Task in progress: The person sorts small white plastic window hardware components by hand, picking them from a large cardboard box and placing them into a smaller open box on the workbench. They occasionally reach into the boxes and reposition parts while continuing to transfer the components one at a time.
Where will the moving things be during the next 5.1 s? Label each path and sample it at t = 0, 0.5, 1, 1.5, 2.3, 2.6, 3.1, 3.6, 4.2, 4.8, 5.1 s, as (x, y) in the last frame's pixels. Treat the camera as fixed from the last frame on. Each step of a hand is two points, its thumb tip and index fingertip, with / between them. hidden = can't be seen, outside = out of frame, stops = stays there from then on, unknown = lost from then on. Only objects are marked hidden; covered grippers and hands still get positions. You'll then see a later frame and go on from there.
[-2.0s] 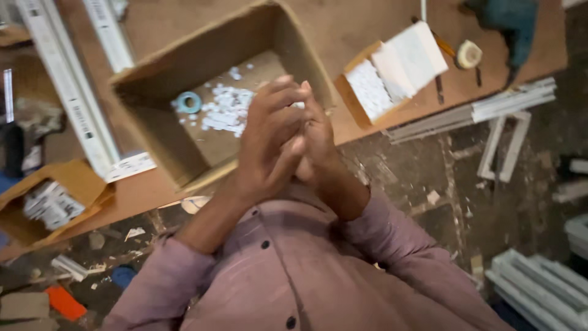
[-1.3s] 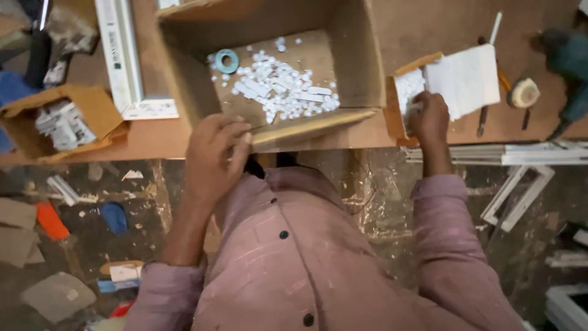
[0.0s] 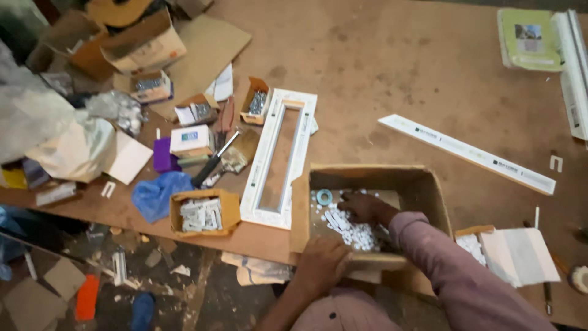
handful of small white plastic caps: hidden hidden (361, 197) (392, 205) (391, 210) (371, 210) (382, 212) (368, 214) stops
left hand: (350, 258)/(348, 251) (348, 256)/(347, 249) (351, 234)/(351, 223) (361, 201)/(364, 194) (356, 199)/(370, 198) (356, 198)/(369, 200) (362, 206)/(367, 198) (363, 205)/(368, 198) (364, 205)/(369, 200) stops
right hand: (347, 218)/(335, 207) (350, 212)/(344, 210) (362, 195)/(360, 192) (398, 205)/(402, 197) (397, 201)/(392, 194) (386, 202)/(381, 204) (396, 209)/(397, 200) (395, 197)/(386, 197) (391, 207)/(393, 200) (382, 205)/(383, 206) (387, 205)/(386, 202)

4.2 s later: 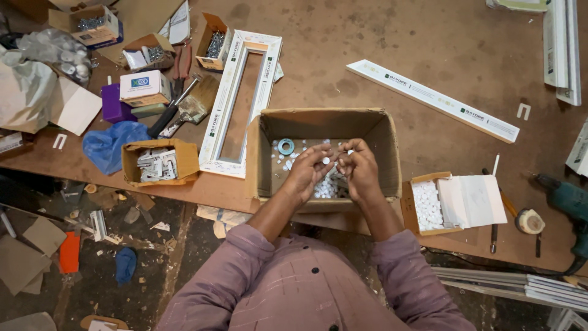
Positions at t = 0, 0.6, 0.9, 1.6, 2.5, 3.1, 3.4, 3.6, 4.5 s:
handful of small white plastic caps: (326, 160) (322, 161) (321, 161) (321, 161) (321, 160) (318, 165) (330, 153) (354, 150) (461, 208)
left hand: (321, 152)/(328, 148) (321, 149)/(329, 149) (321, 149)/(329, 151) (319, 149)/(327, 151) (317, 147)/(326, 150) (317, 147)/(320, 156) (327, 141)/(333, 142) (363, 147)/(366, 145) (304, 182)/(301, 171)
right hand: (347, 153)/(349, 146) (335, 149)/(337, 151) (343, 150)/(341, 148) (339, 149)/(344, 149) (319, 163)/(322, 155) (345, 147)/(340, 147) (362, 141)/(350, 136) (374, 150)/(362, 142) (465, 197)/(467, 196)

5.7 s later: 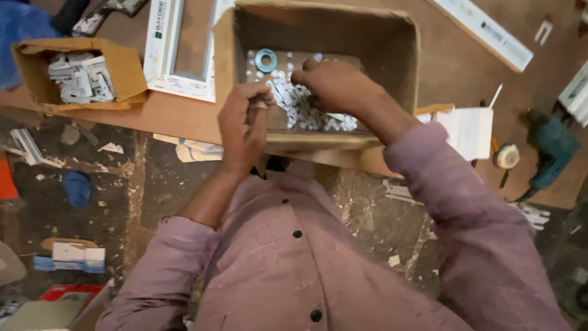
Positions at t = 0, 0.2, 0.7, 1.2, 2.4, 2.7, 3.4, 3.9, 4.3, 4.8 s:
handful of small white plastic caps: hidden hidden hidden hidden (338, 58) (336, 66) (329, 78) (332, 83) (334, 85) (326, 88)
left hand: (261, 102)/(267, 88) (263, 106)/(268, 91) (272, 107)/(278, 92) (269, 110)/(276, 98) (320, 53)/(322, 42) (325, 61)/(326, 46) (316, 57)/(325, 52) (316, 58)/(335, 57) (314, 53)/(337, 54) (311, 50)/(336, 53)
right hand: (315, 99)/(300, 80) (305, 99)/(283, 81) (280, 105)/(270, 79) (281, 100)/(275, 82) (347, 66)/(344, 56) (348, 70)/(347, 58) (343, 71)/(340, 64) (351, 71)/(352, 61) (354, 67)/(353, 59) (356, 69)/(353, 59)

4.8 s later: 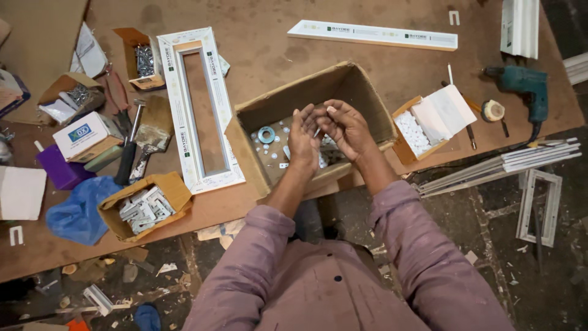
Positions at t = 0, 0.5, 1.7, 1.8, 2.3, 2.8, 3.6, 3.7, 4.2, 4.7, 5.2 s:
handful of small white plastic caps: (318, 131) (316, 132) (314, 132) (314, 133) hidden hidden hidden hidden (292, 132) (302, 128) (303, 130)
left hand: (295, 112)/(313, 105) (300, 111)/(316, 112) (299, 115)/(317, 114) (299, 116)/(316, 116) (267, 121)/(279, 139) (279, 149)/(283, 167) (286, 149)/(286, 168) (286, 150)/(285, 169) (282, 116)/(291, 129) (286, 118)/(299, 114) (291, 118)/(301, 115)
right hand: (331, 108)/(326, 103) (325, 118)/(321, 112) (340, 106)/(332, 104) (343, 107)/(325, 106) (319, 118)/(318, 115) (308, 139)/(292, 136) (307, 133)/(300, 134) (309, 131)/(300, 131) (356, 97)/(350, 93) (342, 97)/(334, 98) (334, 109)/(331, 108)

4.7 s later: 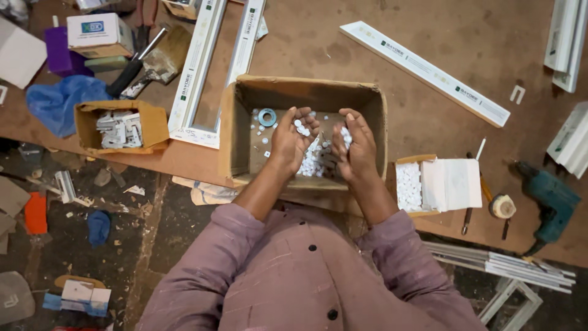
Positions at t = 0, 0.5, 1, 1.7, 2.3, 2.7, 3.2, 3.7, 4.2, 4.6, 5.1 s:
handful of small white plastic caps: (301, 128) (303, 130) (308, 137) (306, 133) (311, 132) (312, 132) (311, 138) (357, 155) (403, 173) (441, 188) hidden
left hand: (291, 110)/(306, 112) (296, 113)/(309, 115) (307, 117)/(314, 131) (305, 116)/(313, 128) (311, 113)/(318, 125) (311, 112)/(318, 125) (311, 111)/(318, 125) (318, 112)/(316, 128) (382, 197)/(396, 187) (303, 152)/(303, 146) (274, 160)/(273, 155)
right hand: (352, 118)/(344, 114) (337, 126)/(334, 123) (330, 128)/(317, 125) (339, 132)/(337, 119) (327, 128)/(329, 119) (340, 130)/(348, 123) (320, 138)/(324, 128) (356, 125)/(345, 121) (390, 174)/(380, 160) (439, 168)/(434, 180) (403, 178)/(407, 177)

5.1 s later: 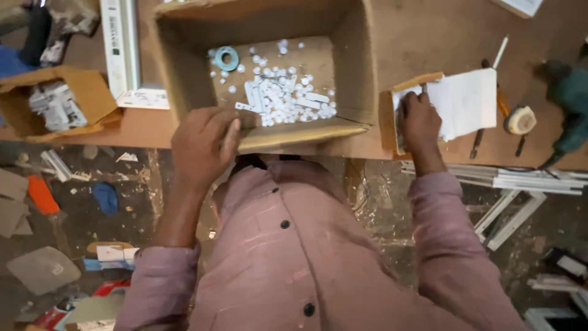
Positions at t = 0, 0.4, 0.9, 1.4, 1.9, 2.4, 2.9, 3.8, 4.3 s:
handful of small white plastic caps: hidden hidden hidden hidden hidden hidden (274, 58) (333, 78) (333, 71)
left hand: (236, 122)/(233, 116) (239, 122)/(235, 121) (242, 125)/(236, 120) (246, 129)/(237, 123) (246, 129)/(237, 121) (243, 127)/(236, 123) (242, 127)/(237, 119) (288, 53)/(287, 47) (288, 54)/(288, 50)
right hand: (403, 105)/(407, 103) (429, 63)/(437, 60) (272, 70)/(255, 60) (261, 75)/(257, 67) (286, 83)/(272, 75) (294, 82)/(277, 80) (277, 65)/(269, 56) (350, 57)/(338, 66) (349, 53)/(337, 60)

